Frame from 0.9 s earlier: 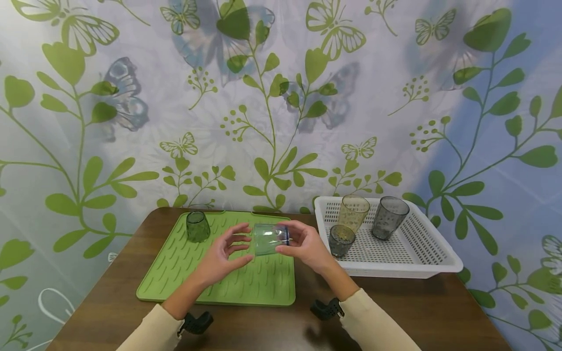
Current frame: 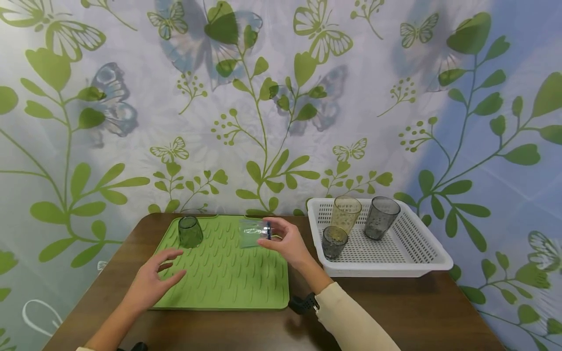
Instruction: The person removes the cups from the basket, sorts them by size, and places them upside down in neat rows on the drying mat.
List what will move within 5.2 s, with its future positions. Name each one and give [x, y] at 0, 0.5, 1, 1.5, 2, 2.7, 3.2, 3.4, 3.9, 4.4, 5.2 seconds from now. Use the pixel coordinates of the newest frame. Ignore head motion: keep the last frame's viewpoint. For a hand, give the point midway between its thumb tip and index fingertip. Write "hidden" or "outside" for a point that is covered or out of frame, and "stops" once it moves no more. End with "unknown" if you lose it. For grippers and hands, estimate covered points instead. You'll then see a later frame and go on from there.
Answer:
small clear blue cup: [255, 233] [248, 231] [246, 229] [246, 227] [243, 227] [239, 227] [234, 228] [233, 227] [231, 229] stops
left hand: [189, 263] [168, 272] [158, 279] [153, 285] stops
right hand: [264, 231] [257, 228] [255, 226] [254, 223] [250, 223] [241, 221] [236, 222] [235, 222] [232, 223] stops

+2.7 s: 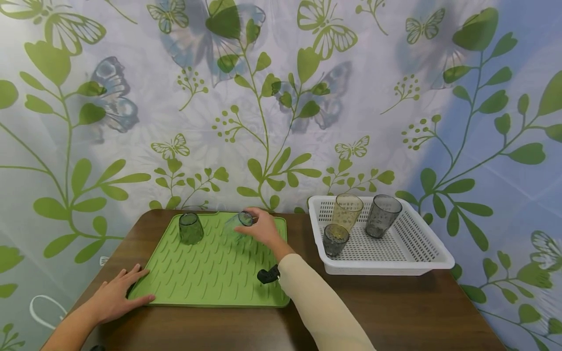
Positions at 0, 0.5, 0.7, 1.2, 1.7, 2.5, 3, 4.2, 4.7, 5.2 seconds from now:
small clear blue cup: [240, 224] [235, 225] [234, 225] [232, 226] [231, 226] stops
right hand: [242, 219] [237, 219] [236, 220] [233, 221] [232, 221] [231, 220] [230, 220] [230, 220] [230, 221] [236, 215]

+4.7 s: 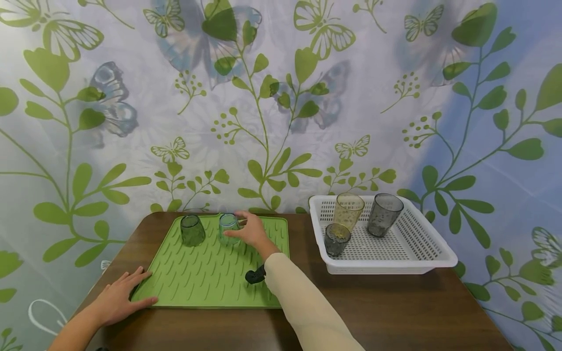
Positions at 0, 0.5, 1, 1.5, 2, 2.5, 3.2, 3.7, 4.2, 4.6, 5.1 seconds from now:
right hand: [231, 223] [237, 216] [246, 210] [263, 208] [280, 209] [301, 210] [328, 218] [338, 233] [341, 237] stops

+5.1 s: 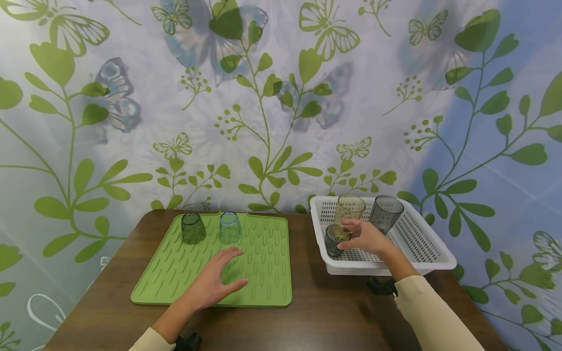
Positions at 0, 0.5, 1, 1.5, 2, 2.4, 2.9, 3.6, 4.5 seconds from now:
small smoky gray cup: [336, 240] [336, 240] [337, 239] [340, 235] [342, 227] [341, 225] [335, 224] [319, 224] [306, 222]
left hand: [248, 267] [249, 266] [255, 261] [256, 256] [257, 252] [257, 249] [259, 241] [268, 232] [288, 223]
right hand: [343, 234] [342, 237] [343, 236] [346, 230] [349, 222] [348, 219] [340, 218] [323, 223] [308, 222]

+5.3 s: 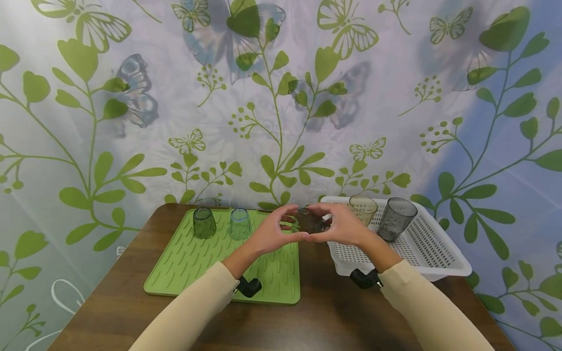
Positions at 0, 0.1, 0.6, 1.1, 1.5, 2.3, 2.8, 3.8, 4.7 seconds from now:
small smoky gray cup: [310, 221] [310, 221] [309, 222] [309, 221] [307, 223] [300, 228] [298, 232] [289, 229] [285, 226]
left hand: [308, 221] [308, 221] [307, 223] [305, 222] [301, 220] [291, 227] [288, 230] [276, 228] [228, 241]
right hand: [310, 223] [310, 223] [307, 225] [308, 224] [314, 220] [308, 228] [304, 231] [296, 227] [294, 223]

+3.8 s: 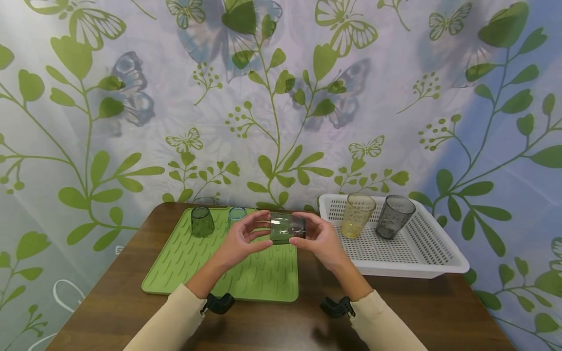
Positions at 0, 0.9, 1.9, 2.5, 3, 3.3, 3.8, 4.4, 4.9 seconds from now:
small smoky gray cup: [287, 228] [284, 225] [280, 217] [280, 215] [280, 215] [281, 215] [280, 216] [277, 217] [276, 221]
left hand: [274, 228] [226, 241] [185, 253] [181, 263] [173, 271] stops
right hand: [295, 227] [292, 222] [290, 213] [289, 211] [287, 209] [287, 209] [285, 209] [282, 211] [279, 214]

